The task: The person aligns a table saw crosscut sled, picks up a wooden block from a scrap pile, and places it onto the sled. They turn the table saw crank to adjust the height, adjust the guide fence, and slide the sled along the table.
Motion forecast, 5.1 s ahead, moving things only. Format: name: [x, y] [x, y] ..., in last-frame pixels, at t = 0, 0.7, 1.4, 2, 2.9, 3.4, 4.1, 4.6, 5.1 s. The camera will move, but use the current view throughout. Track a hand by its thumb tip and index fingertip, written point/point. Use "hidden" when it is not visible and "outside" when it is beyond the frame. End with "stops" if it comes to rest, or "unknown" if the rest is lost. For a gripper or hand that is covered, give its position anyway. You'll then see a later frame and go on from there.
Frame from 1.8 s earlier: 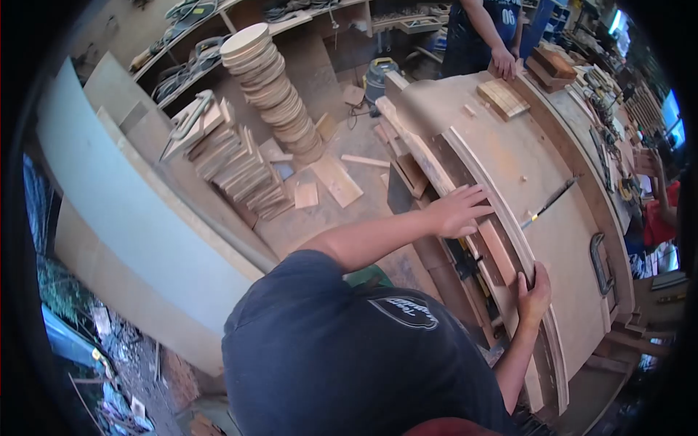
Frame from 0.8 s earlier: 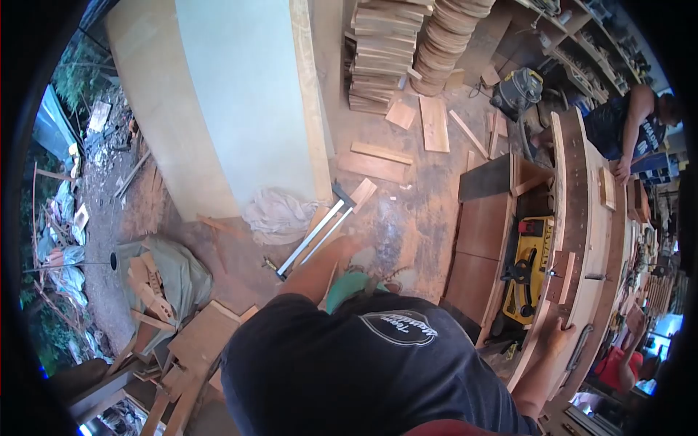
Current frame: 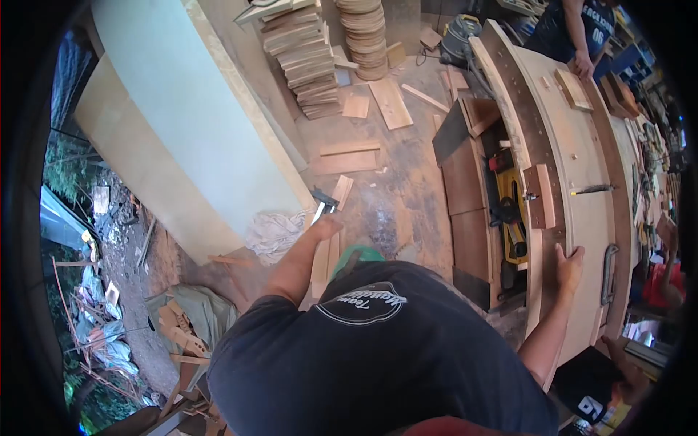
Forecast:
plywood crosscut sled: [573, 185] [569, 156] [565, 126] [568, 132] [591, 166] [592, 231] [594, 243] [590, 264] [588, 261]
large grey C-clamp: [265, 9] [265, 9] [291, 5] outside hidden hidden hidden hidden hidden
left hand: [341, 225]/[338, 228] [324, 125]/[321, 123] [262, 3]/[257, 6] outside/[255, 0] [393, 88]/[412, 82] [560, 245]/[578, 245] [562, 281]/[574, 274] [540, 303]/[562, 297] [361, 249]/[361, 241]
right hand: [559, 247]/[575, 251] [556, 190]/[571, 191] [538, 118]/[559, 129] [542, 127]/[564, 139] [509, 157]/[534, 155] [412, 338]/[415, 346] [427, 358]/[421, 363] [393, 354]/[395, 354] [431, 358]/[430, 358]

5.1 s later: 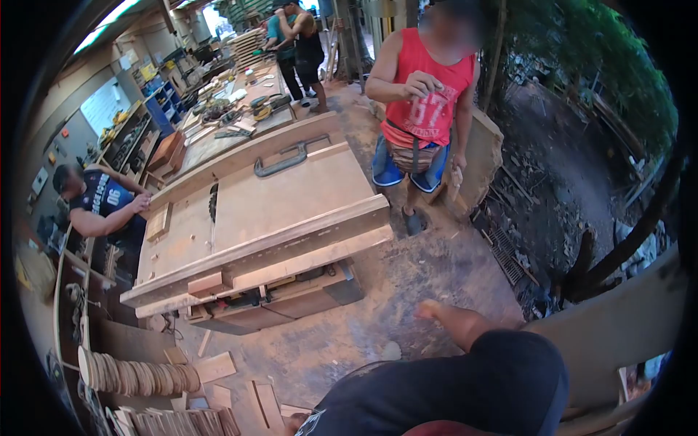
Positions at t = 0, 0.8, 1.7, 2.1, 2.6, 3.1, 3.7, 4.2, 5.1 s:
left hand: [308, 411]/[305, 410] [329, 432]/[330, 434] outside outside outside outside outside outside [273, 387]/[274, 389]
right hand: [414, 318]/[418, 316] [437, 343]/[446, 331] [477, 322]/[472, 311] [451, 338]/[445, 327] [482, 354]/[474, 343] [483, 373]/[475, 360] [487, 361]/[481, 348] [453, 333]/[446, 321] [284, 281]/[280, 273]

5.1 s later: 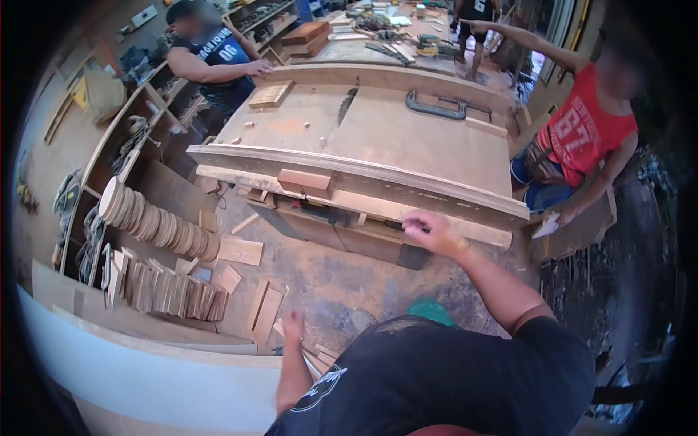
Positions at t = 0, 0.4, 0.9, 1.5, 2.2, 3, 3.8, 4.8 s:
plywood crosscut sled: [354, 131] [357, 132] [356, 131] [350, 139] [354, 145] [345, 146] stops
small wood offcut: [306, 124] [306, 124] [306, 124] [283, 131] hidden hidden hidden hidden
left hand: [300, 311]/[299, 312] [284, 153]/[282, 144] [317, 144]/[322, 140] [280, 134]/[285, 131] [247, 136]/[253, 127] [208, 154]/[207, 151] [216, 138]/[216, 136] [214, 136]/[214, 135]
right hand: [409, 233]/[407, 222] [391, 182]/[396, 165] [382, 172]/[395, 162] [408, 167]/[416, 162] [414, 168]/[420, 169] [414, 167]/[421, 170] [409, 163]/[416, 165] [402, 158]/[409, 161]

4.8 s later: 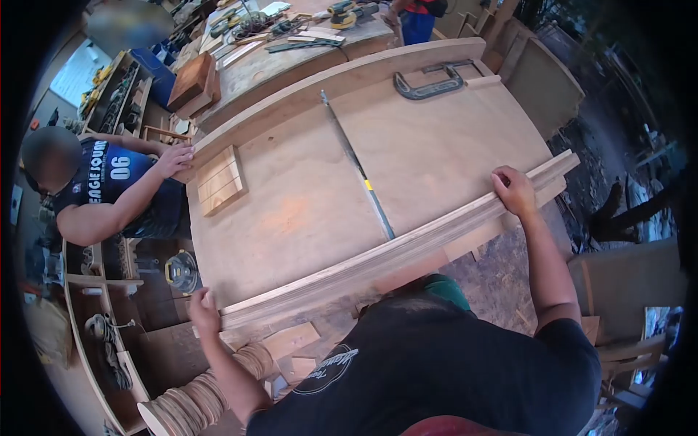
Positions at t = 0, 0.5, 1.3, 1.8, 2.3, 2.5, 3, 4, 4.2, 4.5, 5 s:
plywood crosscut sled: [365, 180] [400, 158] [408, 145] [417, 141] [427, 131] [424, 130] [421, 135] [353, 147] [344, 163] [298, 163] [265, 212]
left hand: [210, 294]/[207, 291] [352, 253]/[347, 255] [347, 244]/[344, 261] [346, 244]/[342, 261] [345, 248]/[338, 251] [345, 247]/[340, 253] [335, 251]/[335, 263] [323, 180]/[318, 189] [332, 189]/[326, 191] [361, 341]/[357, 337] [416, 378]/[418, 377]
right hand: [496, 177]/[497, 174] [496, 205]/[492, 188] [508, 217]/[492, 191] [551, 187]/[541, 163] [557, 186]/[552, 158] [557, 185]/[551, 158] [557, 188]/[549, 161] [511, 139]/[499, 119] [471, 153]/[459, 131] [421, 166]/[407, 136] [420, 173]/[404, 159]

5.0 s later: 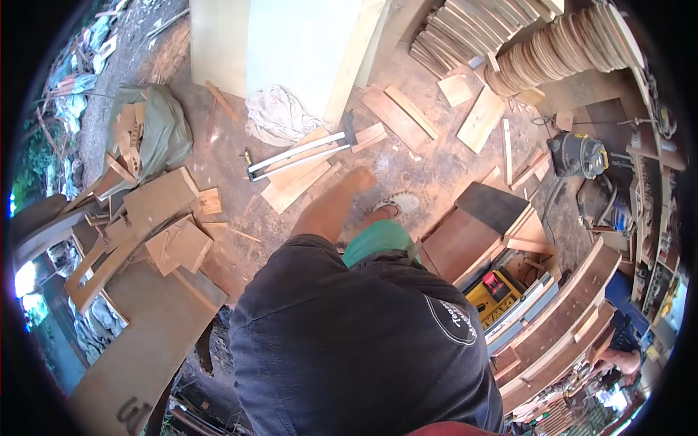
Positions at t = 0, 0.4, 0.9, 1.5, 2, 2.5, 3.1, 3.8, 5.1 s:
plywood crosscut sled: [562, 332] [525, 370] [524, 375] [489, 403] [464, 429] [470, 432] [505, 379] [509, 370] hidden
long wooden stick: [530, 246] [530, 246] [530, 246] [530, 246] [530, 246] [530, 246] [530, 246] [530, 246] [548, 246]
left hand: [376, 184]/[370, 181] [369, 229]/[364, 225] [290, 256]/[290, 253] [227, 248]/[228, 246] [311, 267]/[308, 264] [387, 305]/[387, 296] [437, 272]/[437, 264] [451, 226]/[451, 220] [522, 248]/[529, 251]
right hand: [475, 391]/[482, 388] [478, 387]/[489, 396] [464, 397]/[473, 405] [410, 416]/[422, 424] [408, 431]/[414, 435] [409, 433]/outside [410, 424]/[415, 430] [419, 426]/[417, 426] unknown

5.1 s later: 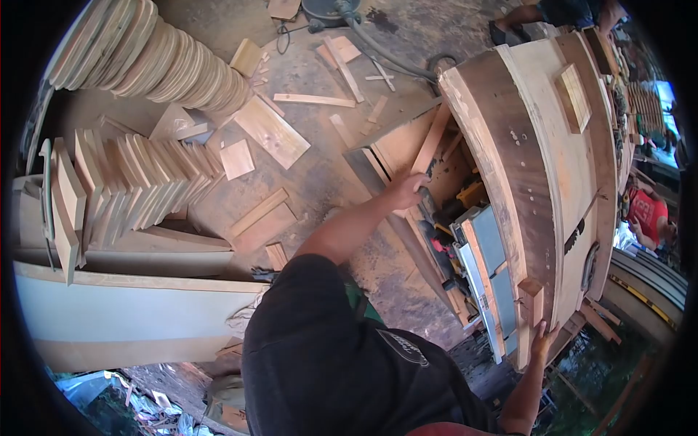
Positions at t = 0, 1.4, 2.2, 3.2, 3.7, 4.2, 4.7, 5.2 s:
plywood crosscut sled: hidden [565, 202] [554, 203] [567, 210] [574, 214] [592, 281] [598, 301] [587, 310]
long wooden stick: [432, 142] [422, 152] [412, 161] [407, 160] [391, 163] [391, 200] [420, 268] [397, 237]
left hand: [417, 195]/[427, 180] [407, 207]/[417, 185] [358, 257]/[363, 247] [400, 195]/[388, 189] [368, 212]/[361, 214] [378, 238]/[371, 232] [413, 280]/[407, 282] [386, 254]/[380, 260]

